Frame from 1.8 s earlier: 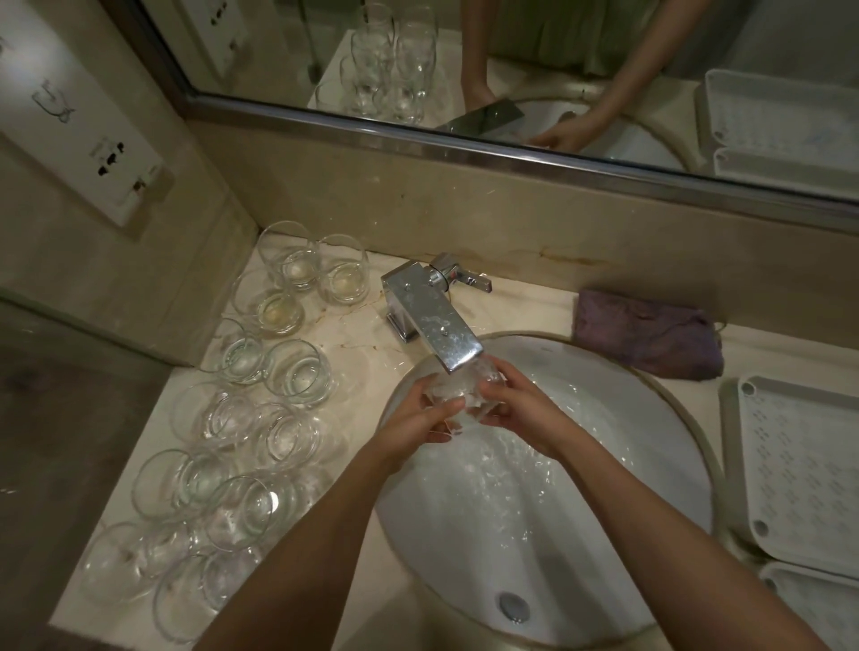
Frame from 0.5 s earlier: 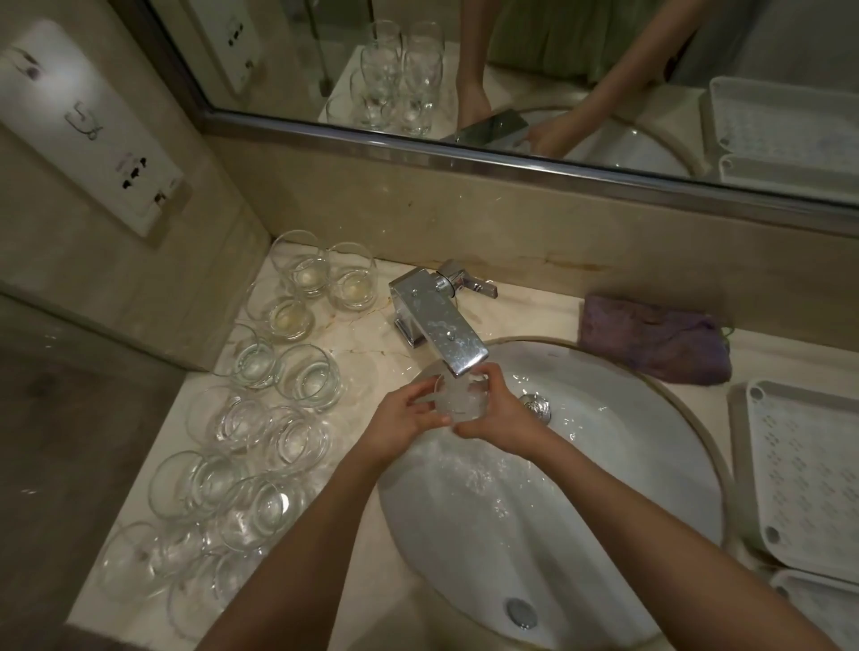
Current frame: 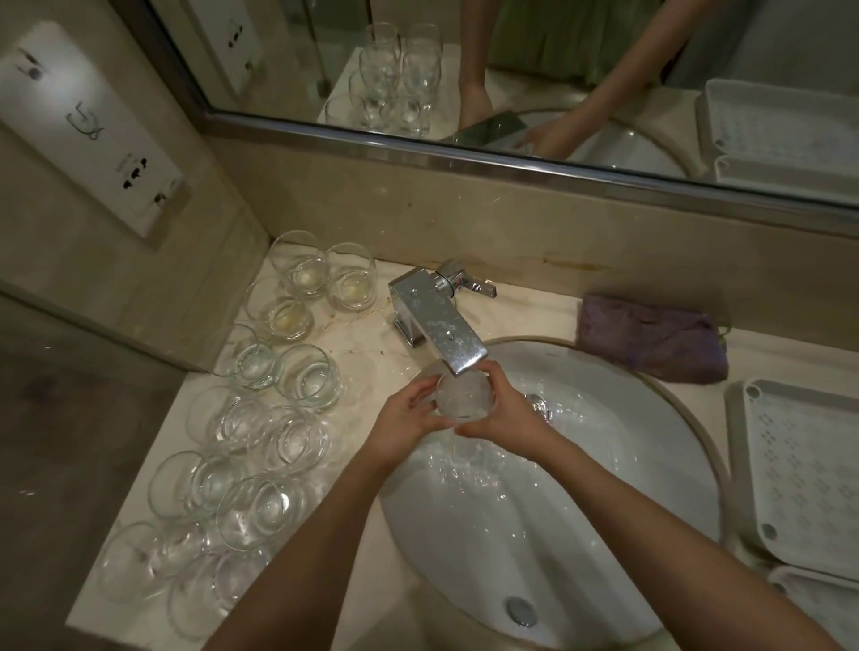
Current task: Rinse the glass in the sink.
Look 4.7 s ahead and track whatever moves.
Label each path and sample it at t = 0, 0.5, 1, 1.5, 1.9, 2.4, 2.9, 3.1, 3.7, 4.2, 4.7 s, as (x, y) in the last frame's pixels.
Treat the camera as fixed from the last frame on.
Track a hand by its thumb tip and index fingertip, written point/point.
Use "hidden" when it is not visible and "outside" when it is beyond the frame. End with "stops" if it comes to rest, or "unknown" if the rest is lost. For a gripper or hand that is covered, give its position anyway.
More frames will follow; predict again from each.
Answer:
clear drinking glass: (463, 396) (463, 402) (468, 402) (464, 398) (460, 399) (464, 402) (464, 405) (463, 403) (501, 417) (552, 414) (569, 386)
left hand: (452, 428)/(445, 382) (450, 424)/(449, 381) (442, 421)/(450, 378) (448, 416)/(445, 375) (432, 425)/(438, 390) (442, 424)/(444, 379) (448, 433)/(446, 392) (452, 434)/(447, 393) (471, 445)/(472, 404) (491, 452)/(492, 400) (475, 408)/(480, 355)
right hand: (450, 427)/(467, 368) (446, 430)/(467, 378) (449, 435)/(471, 376) (447, 422)/(467, 371) (455, 432)/(461, 359) (443, 432)/(469, 377) (456, 438)/(469, 367) (456, 440)/(466, 371) (485, 460)/(501, 382) (551, 455)/(538, 370) (600, 383)/(542, 322)

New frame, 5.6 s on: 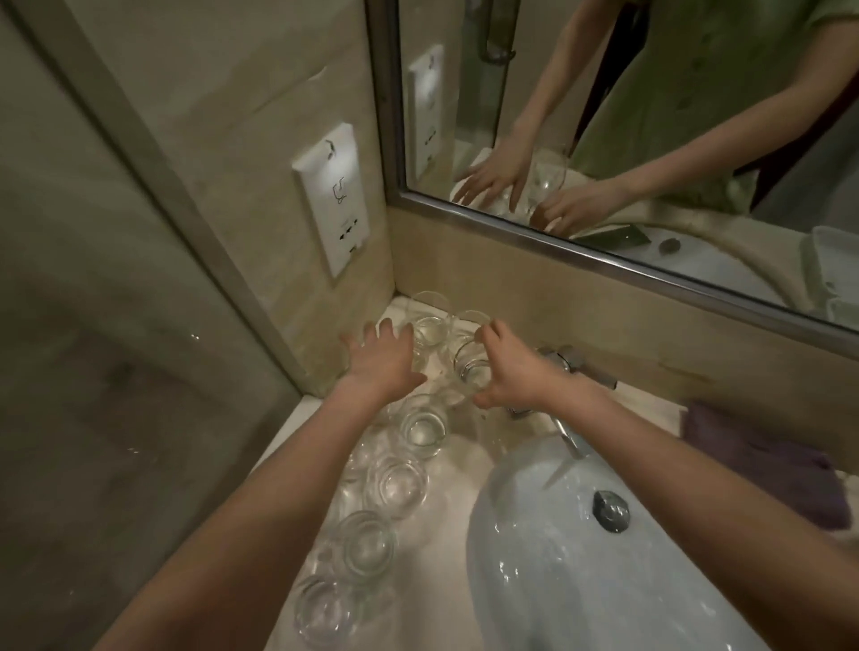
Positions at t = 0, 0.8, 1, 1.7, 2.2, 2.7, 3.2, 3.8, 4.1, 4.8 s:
clear drinking glass: (474, 365) (449, 379) stops
clear drinking glass: hidden (405, 349) (409, 331) (544, 541) (553, 498) (559, 488) (561, 491) (552, 480) (559, 488) (543, 484)
left hand: (425, 373)/(405, 323) (415, 364)/(393, 326) (419, 353)/(396, 302) (559, 583)/(543, 483) (554, 529)/(556, 470) (563, 512)/(566, 457) (556, 514)/(557, 461) (548, 513)/(549, 459) (559, 509)/(554, 456) (552, 515)/(549, 465)
right hand: (468, 403)/(477, 343) (446, 396)/(446, 336) (458, 391)/(463, 325) (524, 594)/(555, 506) (547, 538)/(568, 481) (552, 521)/(564, 462) (554, 525)/(569, 469) (544, 510)/(562, 447) (554, 523)/(569, 470) (538, 508)/(555, 457)

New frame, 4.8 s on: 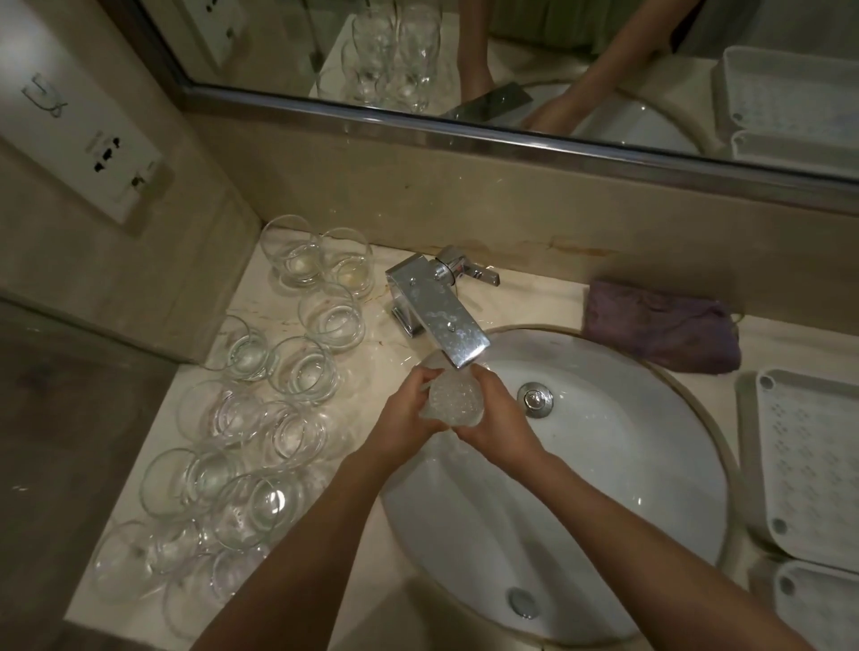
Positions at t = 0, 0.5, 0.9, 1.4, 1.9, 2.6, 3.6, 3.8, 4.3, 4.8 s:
clear drinking glass: (454, 396) (450, 388) (474, 391) (469, 389) (460, 383) (467, 393) (469, 384) (469, 391) stops
left hand: (459, 426)/(447, 379) (459, 429)/(440, 385) (458, 430)/(449, 377) (453, 375)/(455, 380) (458, 387)/(449, 376) (483, 389)/(474, 376) (479, 404)/(453, 366) (479, 408)/(451, 366) (470, 410)/(453, 373) (494, 409)/(482, 356)
right hand: (446, 422)/(459, 367) (461, 423)/(456, 359) (460, 408)/(489, 365) (467, 403)/(487, 363) (462, 395)/(475, 371) (457, 423)/(462, 383) (482, 360)/(477, 359) (488, 354)/(482, 376) (488, 360)/(479, 375) (465, 424)/(478, 378)

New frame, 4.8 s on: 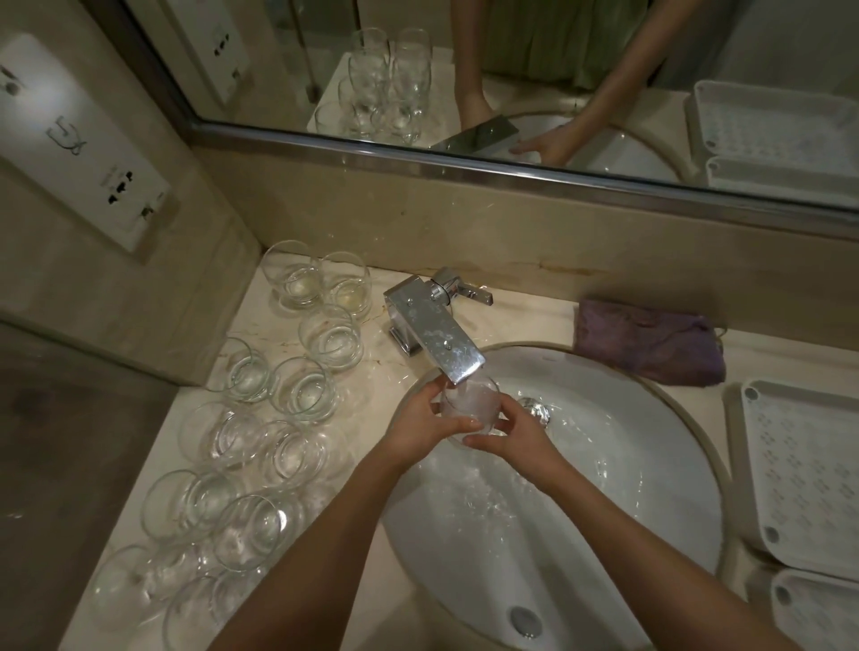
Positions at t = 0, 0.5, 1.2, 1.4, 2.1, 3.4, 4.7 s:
clear drinking glass: (470, 404) (465, 417) (457, 417) (459, 424) (461, 411) (452, 414) (436, 421)
left hand: (489, 424)/(477, 373) (463, 431)/(456, 390) (446, 442)/(444, 397) (449, 428)/(446, 394) (462, 439)/(458, 385) (480, 443)/(446, 389) (391, 480)/(446, 396)
right hand: (461, 440)/(473, 395) (460, 449)/(472, 400) (446, 454)/(466, 398) (449, 448)/(466, 402) (446, 445)/(469, 395) (498, 456)/(494, 401) (518, 452)/(497, 396)

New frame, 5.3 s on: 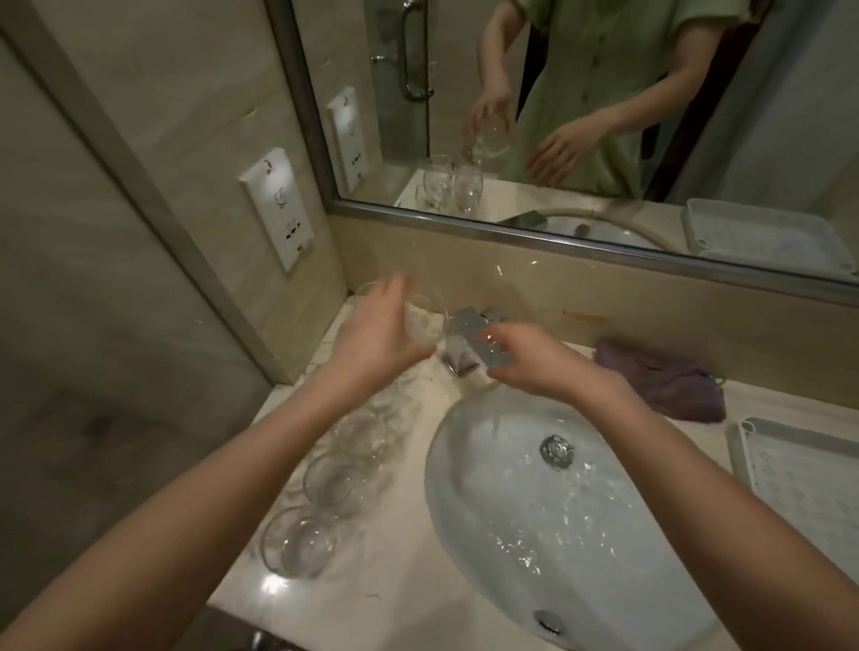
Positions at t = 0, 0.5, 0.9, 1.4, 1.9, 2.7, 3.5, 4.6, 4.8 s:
clear drinking glass: (413, 322) (346, 287) (356, 319) (357, 336) stops
clear drinking glass: (410, 318) (410, 318) (410, 318) (414, 301) (441, 371) (494, 426) (498, 421) stops
left hand: (435, 344)/(415, 280) (367, 287)/(333, 262) (367, 329)/(345, 300) (368, 346)/(345, 313) (431, 390)/(429, 343) (487, 446)/(481, 415) (490, 434)/(486, 403) (488, 438)/(489, 415) (489, 431)/(487, 399)
right hand: (488, 364)/(479, 337) (427, 302)/(407, 276) (426, 327)/(395, 288) (416, 311)/(409, 270) (437, 401)/(436, 327) (490, 445)/(495, 405) (488, 447)/(501, 401) (495, 444)/(498, 399) (492, 438)/(507, 394)

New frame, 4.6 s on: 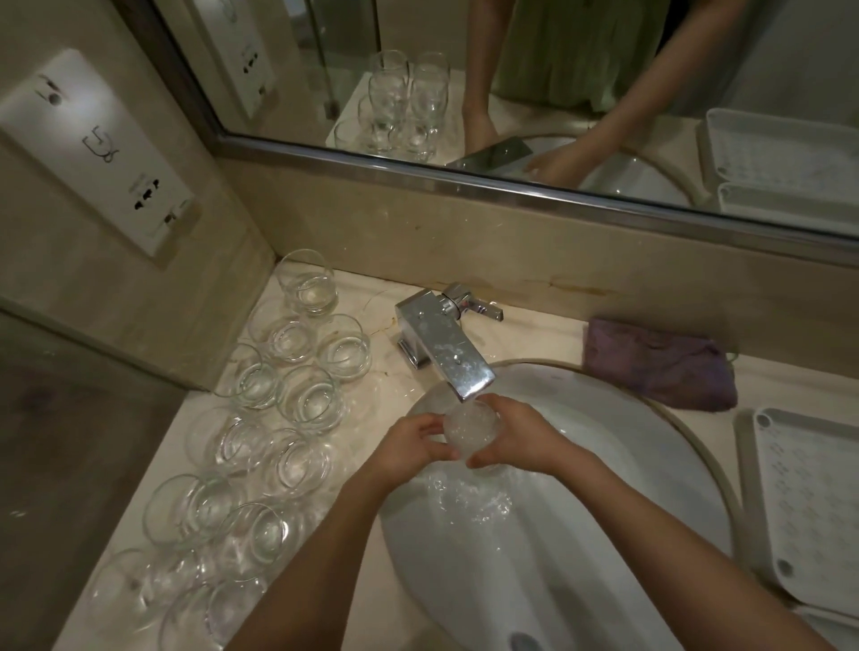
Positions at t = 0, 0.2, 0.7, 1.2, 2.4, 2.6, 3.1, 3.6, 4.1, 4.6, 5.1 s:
left hand: (459, 455)/(460, 423) (460, 444)/(457, 400) (461, 445)/(457, 410) (445, 410)/(455, 426) (460, 440)/(446, 408) (482, 455)/(460, 399) (481, 439)/(464, 395) (464, 408)/(448, 400) (468, 440)/(465, 397) (460, 443)/(455, 404) (457, 438)/(452, 397)
right hand: (466, 463)/(471, 397) (463, 453)/(482, 396) (475, 421)/(463, 431) (462, 447)/(464, 393) (456, 424)/(474, 405) (461, 417)/(471, 411) (479, 400)/(485, 388) (474, 426)/(488, 384) (461, 451)/(476, 402) (460, 450)/(473, 406) (450, 446)/(468, 401)

